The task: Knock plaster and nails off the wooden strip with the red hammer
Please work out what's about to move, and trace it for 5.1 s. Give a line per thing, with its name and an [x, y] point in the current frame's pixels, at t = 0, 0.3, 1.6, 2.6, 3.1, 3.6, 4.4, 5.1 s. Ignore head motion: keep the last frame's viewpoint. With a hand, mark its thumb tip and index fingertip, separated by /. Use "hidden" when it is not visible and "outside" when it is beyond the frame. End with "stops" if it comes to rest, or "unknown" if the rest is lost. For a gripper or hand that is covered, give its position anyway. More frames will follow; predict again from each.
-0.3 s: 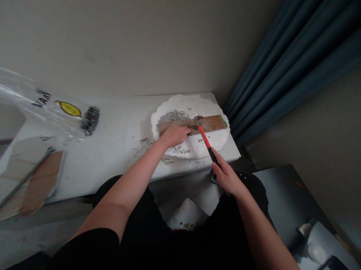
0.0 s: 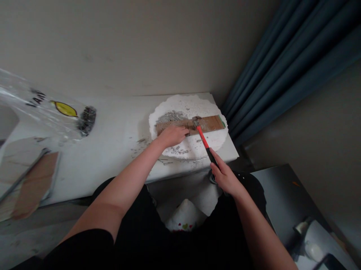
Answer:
red and black claw hammer: [205, 143] [205, 144] [205, 145] [206, 143] [211, 141] [204, 117] [207, 115] [207, 115]
left hand: [183, 135]/[186, 135] [188, 136]/[185, 130] [186, 136]/[187, 137] [188, 133]/[186, 126] [188, 134]/[187, 122] [188, 133]/[183, 122] [185, 127]/[181, 123] [186, 122]/[180, 122]
right hand: [211, 164]/[210, 149] [210, 165]/[209, 149] [210, 165]/[208, 149] [211, 163]/[209, 148] [215, 157]/[212, 142] [207, 128]/[206, 121] [210, 126]/[209, 119] [210, 126]/[210, 121]

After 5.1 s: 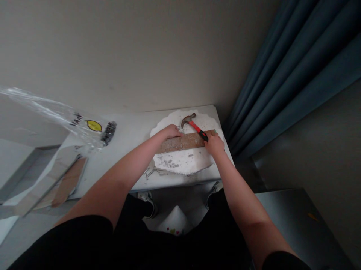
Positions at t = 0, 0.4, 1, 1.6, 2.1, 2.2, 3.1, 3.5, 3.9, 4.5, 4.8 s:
left hand: [183, 136]/[178, 136] [181, 135]/[175, 133] [173, 155]/[168, 136] [172, 153]/[167, 137] [180, 150]/[179, 142] [180, 150]/[180, 144] [181, 144]/[179, 138] [180, 147]/[181, 138] [180, 146]/[180, 138] [181, 153]/[178, 138] [179, 151]/[177, 143]
right hand: [205, 142]/[207, 135] [204, 140]/[208, 136] [182, 148]/[180, 147] [180, 150]/[181, 149] [184, 152]/[180, 150] [184, 153]/[180, 149] [183, 154]/[180, 149] [183, 156]/[181, 151] [181, 154]/[180, 150] [189, 149]/[187, 143] [188, 147]/[186, 143]

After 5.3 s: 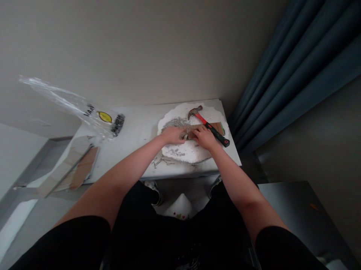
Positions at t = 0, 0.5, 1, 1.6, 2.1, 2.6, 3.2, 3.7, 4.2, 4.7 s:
left hand: [185, 141]/[185, 131] [186, 140]/[185, 135] [184, 142]/[185, 140] [188, 139]/[188, 137] [188, 141]/[187, 141] [188, 137]/[187, 134] [185, 132]/[189, 130] [184, 128]/[185, 128] [182, 131]/[181, 130] [185, 134]/[183, 133]
right hand: [195, 138]/[193, 133] [195, 139]/[193, 133] [194, 138]/[193, 135] [194, 138]/[193, 135] [196, 138]/[193, 136] [195, 138]/[193, 134] [189, 144]/[187, 141] [189, 140]/[188, 138] [212, 134]/[215, 129] [212, 134]/[215, 129]

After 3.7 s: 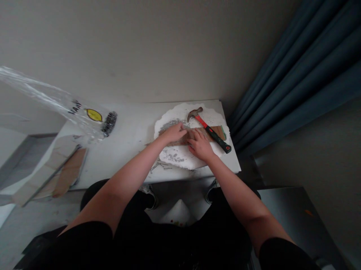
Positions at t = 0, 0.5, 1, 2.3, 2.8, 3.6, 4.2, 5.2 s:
red and black claw hammer: [208, 128] [208, 128] [207, 128] [203, 145] [205, 152] [201, 155] [199, 155] [197, 155]
left hand: [184, 131]/[184, 131] [182, 135]/[181, 134] [184, 138]/[182, 137] [184, 139]/[179, 130] [186, 138]/[179, 131] [186, 137]/[177, 131] [186, 138]/[177, 133] [169, 141]/[166, 135]
right hand: [189, 146]/[187, 142] [212, 139]/[215, 133] [212, 139]/[215, 134] [214, 167]/[207, 147] [216, 178]/[210, 156] [213, 177]/[205, 158] [210, 179]/[203, 158] [210, 178]/[203, 160]

